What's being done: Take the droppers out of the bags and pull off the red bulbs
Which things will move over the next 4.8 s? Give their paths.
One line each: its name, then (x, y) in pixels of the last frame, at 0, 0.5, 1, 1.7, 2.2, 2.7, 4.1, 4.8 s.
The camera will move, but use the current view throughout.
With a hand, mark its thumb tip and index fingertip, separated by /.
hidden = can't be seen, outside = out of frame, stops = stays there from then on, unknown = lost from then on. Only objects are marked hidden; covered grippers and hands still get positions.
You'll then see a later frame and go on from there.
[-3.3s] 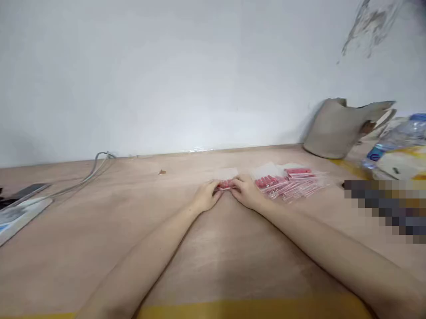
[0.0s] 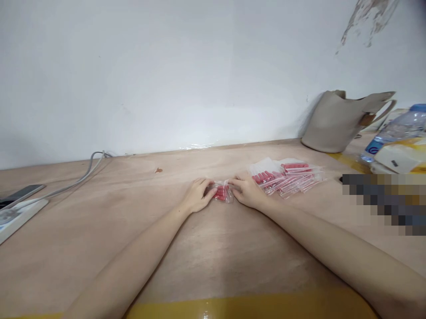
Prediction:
clear zip bag: (220, 191) (216, 193) (215, 193) (206, 186) (205, 187) (208, 186) (205, 186) (208, 192)
bunch of red-bulb droppers: hidden hidden (220, 192) (242, 166) (223, 182) (223, 181) (226, 185) hidden
left hand: (216, 189)/(216, 187) (214, 198)/(216, 188) (213, 196)/(214, 185) (199, 190)/(202, 185) (198, 190)/(201, 185) (201, 190)/(204, 185) (198, 189)/(201, 184) (203, 195)/(206, 187)
right hand: (234, 188)/(225, 185) (225, 201)/(221, 192) (221, 192)/(222, 192) (244, 168)/(241, 165) (230, 185)/(224, 184) (223, 183)/(222, 180) (227, 192)/(219, 185) (210, 205)/(208, 198)

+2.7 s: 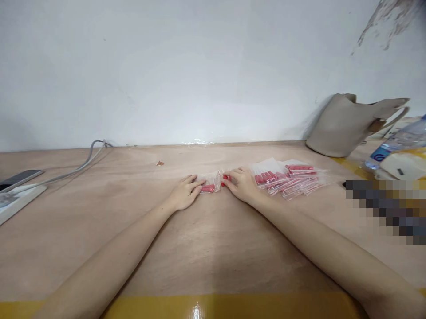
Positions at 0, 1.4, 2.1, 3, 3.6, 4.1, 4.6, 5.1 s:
clear zip bag: (209, 183) (206, 182) (209, 188) (205, 188) (202, 192) (193, 192) stops
bunch of red-bulb droppers: (208, 188) (208, 188) (207, 194) (207, 190) (209, 187) (223, 171) (218, 175) (219, 179)
left hand: (202, 186)/(205, 181) (199, 185)/(201, 180) (204, 190)/(207, 183) (202, 195)/(205, 180) (199, 198)/(204, 179) (185, 200)/(194, 181) (192, 187)/(188, 186) (195, 190)/(191, 178)
right hand: (224, 180)/(223, 177) (229, 190)/(221, 182) (211, 201)/(209, 195) (210, 197)/(207, 193) (211, 188)/(213, 184) (227, 167)/(228, 162) (223, 180)/(214, 179) (220, 186)/(216, 187)

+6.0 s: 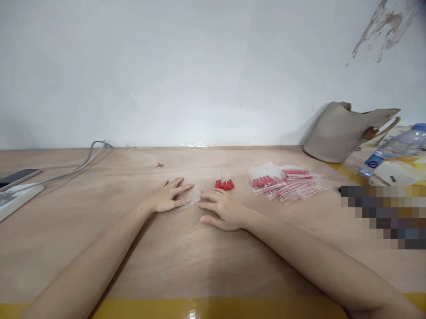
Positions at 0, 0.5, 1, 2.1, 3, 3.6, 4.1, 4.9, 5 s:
clear zip bag: (188, 198) (166, 190) (139, 184) (135, 185) stops
clear zip bag: (266, 175) (263, 172) (260, 150) (199, 213) (199, 212) (199, 212) (203, 214) (205, 208) (205, 209)
left hand: (188, 201)/(191, 185) (176, 194)/(168, 182) (145, 180)/(139, 174) (210, 199)/(222, 197) (214, 201)/(218, 204) (214, 203)/(217, 203) (212, 200)/(214, 204) (211, 222)/(212, 196) (211, 220)/(212, 194)
right hand: (203, 217)/(199, 204) (266, 191)/(259, 185) (277, 148)/(274, 147) (213, 204)/(219, 194) (216, 206)/(218, 196) (217, 206)/(218, 194) (217, 203)/(224, 196) (214, 222)/(209, 204) (213, 216)/(209, 201)

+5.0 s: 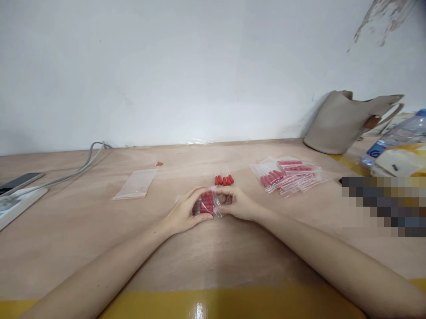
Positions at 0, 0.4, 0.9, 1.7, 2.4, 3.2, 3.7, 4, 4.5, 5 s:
clear zip bag: (205, 205) (204, 204) (205, 204) (202, 202) (196, 209) (196, 209) (201, 204) stops
bunch of red-bulb droppers: hidden (209, 198) (210, 198) (241, 165) (205, 177) (210, 179) stops
bunch of red-bulb droppers: hidden hidden hidden (206, 207) (203, 211) (203, 211) (205, 210) (207, 210) (215, 203) (235, 176)
left hand: (212, 216)/(212, 190) (212, 214)/(212, 189) (212, 214)/(213, 190) (205, 213)/(202, 185) (200, 159)/(210, 167) (199, 162)/(201, 162) (205, 213)/(212, 190) (206, 215)/(212, 191) stops
right hand: (214, 211)/(209, 198) (211, 206)/(206, 200) (212, 203)/(206, 198) (241, 167)/(240, 164) (211, 178)/(209, 178) (220, 200)/(219, 201) (211, 217)/(213, 212) (211, 216)/(211, 210) (211, 213)/(213, 204) (239, 170)/(236, 166)

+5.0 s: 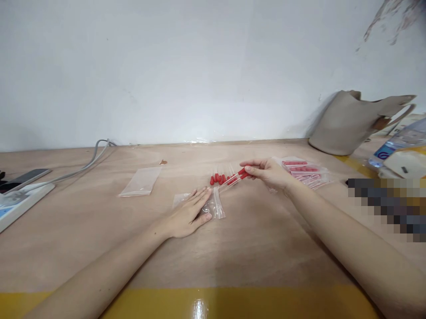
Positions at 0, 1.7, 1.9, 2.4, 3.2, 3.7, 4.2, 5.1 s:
clear zip bag: (205, 206) (190, 193) (147, 179) (147, 182) (140, 184) stops
clear zip bag: hidden hidden (270, 173) (257, 158) (213, 220) (209, 203) stops
bunch of red-bulb droppers: (239, 175) (224, 177) (224, 177) (224, 177) hidden hidden hidden hidden
left hand: (210, 216)/(214, 190) (180, 183)/(176, 185) (140, 175)/(135, 172) (140, 173)/(133, 169) (219, 234)/(230, 219) (220, 203)/(226, 196) (219, 194)/(227, 193) (219, 195)/(226, 199)

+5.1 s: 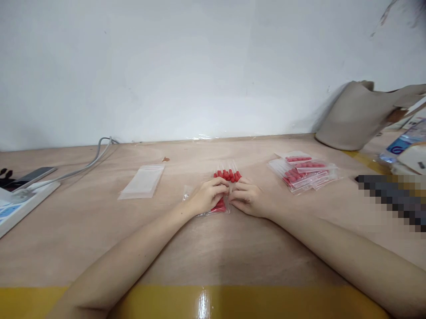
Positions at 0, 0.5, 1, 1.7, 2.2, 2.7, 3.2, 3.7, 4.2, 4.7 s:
clear zip bag: (210, 200) (213, 203) (208, 200) (216, 198) (214, 198) (218, 198) stops
red-bulb dropper: hidden hidden hidden hidden (221, 195) (230, 188) (255, 159) (245, 172) stops
left hand: (222, 192)/(229, 197) (225, 194)/(225, 197) (214, 184)/(219, 186) (221, 211)/(223, 184) stops
right hand: (231, 200)/(230, 203) (232, 197)/(232, 200) (234, 203)/(232, 205) (227, 197)/(221, 196) (223, 207)/(222, 195) (235, 185)/(236, 183) (255, 160)/(256, 158) (242, 175)/(241, 173) (248, 173)/(248, 169) (247, 176)/(246, 171)

